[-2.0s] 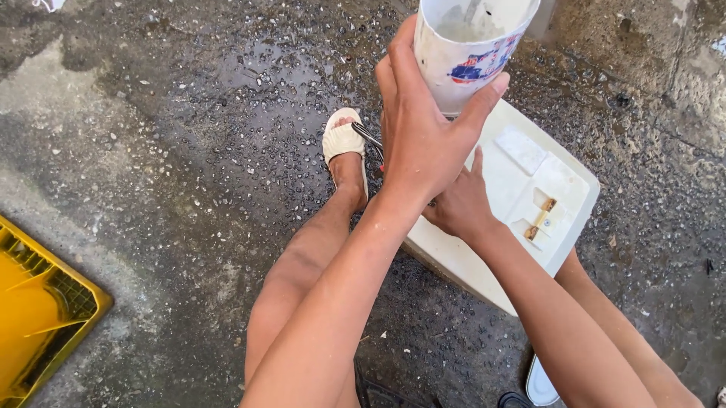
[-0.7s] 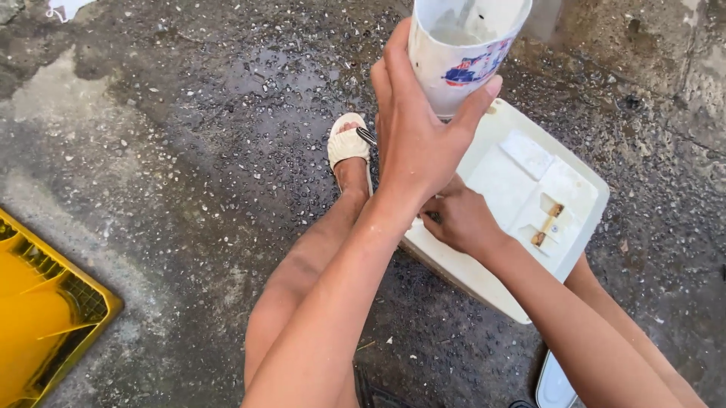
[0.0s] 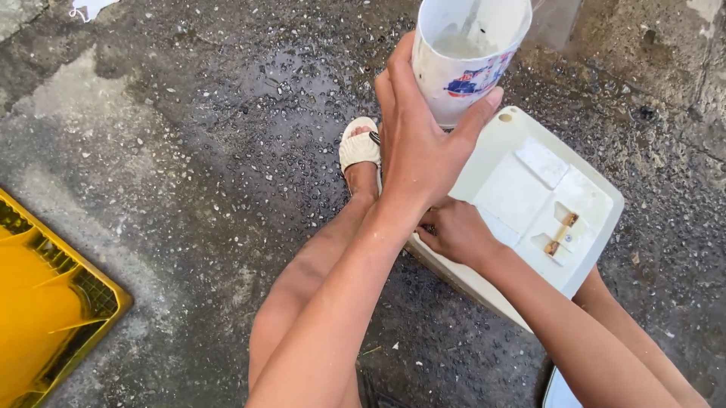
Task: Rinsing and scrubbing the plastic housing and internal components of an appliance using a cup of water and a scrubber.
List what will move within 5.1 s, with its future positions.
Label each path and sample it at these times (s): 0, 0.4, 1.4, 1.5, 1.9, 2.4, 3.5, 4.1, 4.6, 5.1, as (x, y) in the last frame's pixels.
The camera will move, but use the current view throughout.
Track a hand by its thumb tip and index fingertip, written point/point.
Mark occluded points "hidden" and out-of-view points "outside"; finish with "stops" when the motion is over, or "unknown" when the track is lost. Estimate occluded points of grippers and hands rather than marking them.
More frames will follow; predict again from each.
white plastic cup with printed label: (465, 62) (460, 61) (467, 73) (467, 71) (447, 88) (544, 111) (465, 192) (422, 163) (427, 155) (454, 158)
cream plastic appliance housing: (517, 215) (517, 215) (517, 215) (517, 215) (544, 227) (582, 229) (502, 216) (545, 216) (552, 212) (502, 204)
small steel wool scrubber: (429, 228) (432, 236) (428, 242) (430, 243) hidden hidden hidden hidden (561, 275) hidden
left hand: (496, 100)/(415, 35) (490, 97)/(411, 36) (495, 110)/(420, 45) (493, 112)/(416, 46) (483, 128)/(410, 62) (562, 161)/(519, 100) (488, 216)/(452, 178) (447, 192)/(416, 165) (447, 185)/(420, 159) (469, 190)/(440, 155)
right hand: (421, 230)/(415, 227) (426, 230)/(428, 233) (410, 234)/(411, 232) (415, 241)/(419, 241) (415, 233)/(411, 212) (451, 273)/(457, 239) (664, 247)/(599, 230) (565, 290)/(547, 278) (577, 268)/(562, 258) (563, 271)/(544, 258)

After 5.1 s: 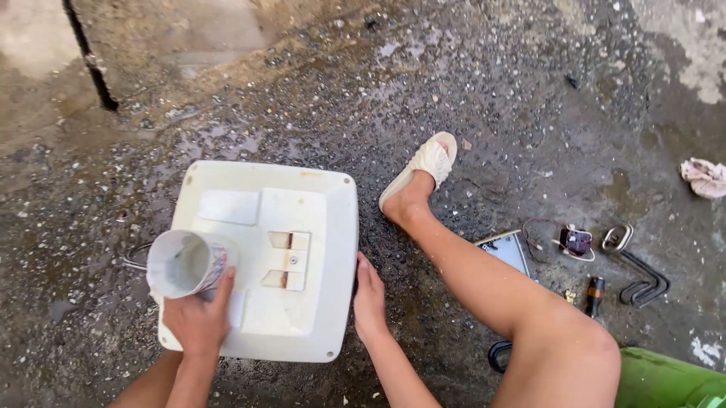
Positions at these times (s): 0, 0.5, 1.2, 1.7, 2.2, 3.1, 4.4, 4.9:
white plastic cup with printed label: (191, 264) (174, 273) (106, 261) (92, 328) (197, 325) outside outside outside
cream plastic appliance housing: (261, 261) (266, 273) (282, 246) stops
left hand: (227, 275)/(182, 269) (179, 294)/(133, 265) (82, 275)/(89, 248) (75, 346)/(83, 320) (209, 355)/(168, 309) (300, 306)/(260, 268) (331, 319)/(272, 273) unknown
right hand: (363, 259)/(356, 251) (326, 246)/(327, 226) (204, 258)/(206, 234) (254, 351)/(237, 337) (320, 342)/(313, 311) outside outside outside

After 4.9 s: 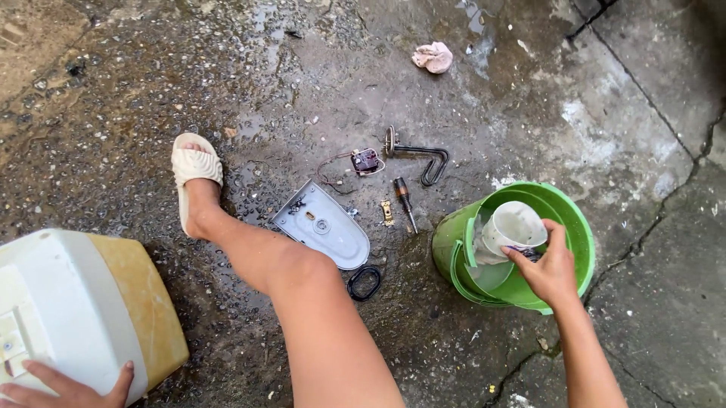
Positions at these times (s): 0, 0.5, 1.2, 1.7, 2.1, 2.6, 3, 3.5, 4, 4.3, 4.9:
white plastic cup with printed label: (510, 231) (300, 200) (91, 293) (61, 292) (17, 304) outside outside outside (73, 353) (129, 336) outside
cream plastic appliance housing: (62, 320) (37, 353) (76, 336) (40, 353) stops
small steel wool scrubber: (531, 253) (349, 233) hidden hidden hidden hidden hidden hidden hidden hidden (145, 291)
right hand: (503, 251)/(536, 225) (313, 252)/(329, 169) (123, 305)/(83, 269) (93, 305)/(49, 267) (52, 312)/(1, 275) outside outside (2, 390)/outside (104, 361)/(48, 334) (153, 340)/(105, 324) (105, 297)/(109, 281)

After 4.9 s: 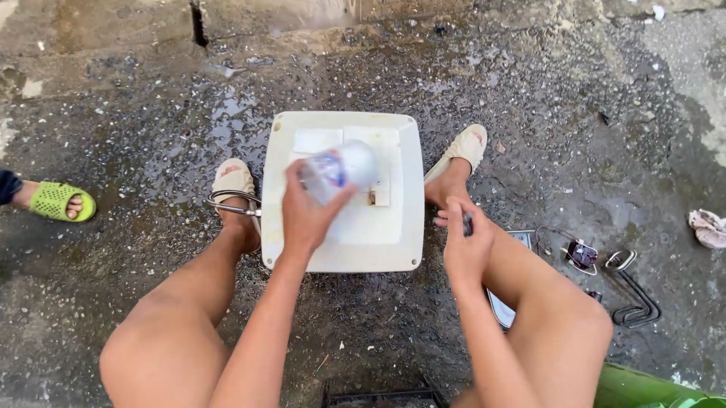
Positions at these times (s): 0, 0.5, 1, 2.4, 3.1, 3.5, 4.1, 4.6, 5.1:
white plastic cup with printed label: (338, 170) (315, 176) (325, 177) (304, 180) (290, 179) (306, 171) (344, 211) (396, 254) outside
cream plastic appliance housing: (343, 193) (340, 193) (342, 195) (326, 217) (333, 207) stops
small steel wool scrubber: (466, 224) hidden hidden hidden hidden (403, 266) hidden hidden outside
left hand: (356, 195)/(310, 163) (331, 185)/(289, 178) (331, 186)/(294, 176) (309, 192)/(270, 175) (298, 189)/(261, 181) (318, 185)/(278, 169) (360, 236)/(324, 176) (413, 290)/(384, 210) (378, 285)/(363, 227)
right hand: (445, 206)/(445, 197) (406, 174)/(413, 159) (449, 130)/(420, 134) (454, 170)/(439, 171) (477, 145)/(462, 152) (477, 145)/(458, 154) (429, 246)/(414, 247) (389, 296)/(411, 238) outside

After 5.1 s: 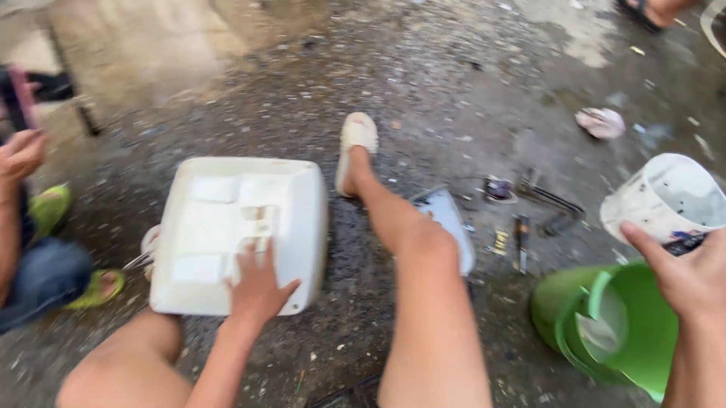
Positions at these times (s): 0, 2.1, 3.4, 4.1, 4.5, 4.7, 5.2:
white plastic cup with printed label: (664, 204) (662, 296) (339, 218) (336, 219) (334, 219) (333, 219) (309, 224)
cream plastic appliance housing: (240, 236) (251, 223) (265, 218) stops
small steel wool scrubber: (684, 244) (689, 318) hidden hidden hidden hidden hidden
left hand: (297, 282)/(267, 237) (277, 290)/(245, 243) (254, 252)/(202, 251) (255, 250)/(210, 237) (241, 231)/(223, 216) (241, 231)/(225, 216) (237, 236)/(223, 215)
right hand: (623, 227)/(656, 201) (644, 314)/(689, 283) (354, 235)/(340, 195) (356, 238)/(346, 199) (354, 236)/(341, 198) (353, 238)/(339, 198) (329, 242)/(317, 198)

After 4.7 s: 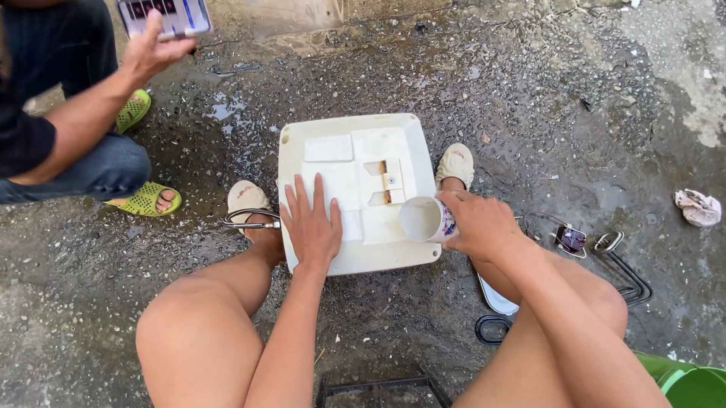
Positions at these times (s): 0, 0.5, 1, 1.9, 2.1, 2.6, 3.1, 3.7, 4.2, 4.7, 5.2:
white plastic cup with printed label: (429, 220) (408, 217) (391, 202) (378, 172) (358, 175) (323, 197) (263, 210) (264, 208) (262, 207) (262, 202) (266, 186)
left hand: (333, 200)/(319, 179) (328, 204)/(317, 177) (344, 209)/(330, 185) (349, 177)/(347, 147) (370, 225)/(340, 167) (339, 233)/(315, 184) (293, 203)/(245, 212) (293, 201)/(246, 213) (291, 199)/(244, 216) (292, 197)/(244, 214) (297, 196)/(240, 188)
right hand: (445, 245)/(442, 200) (425, 243)/(423, 194) (403, 231)/(404, 182) (389, 201)/(398, 154) (366, 207)/(376, 157) (328, 219)/(330, 169) (284, 159)/(288, 141) (300, 133)/(302, 111) (335, 133)/(332, 108) (326, 149)/(334, 126) (431, 200)/(419, 182)

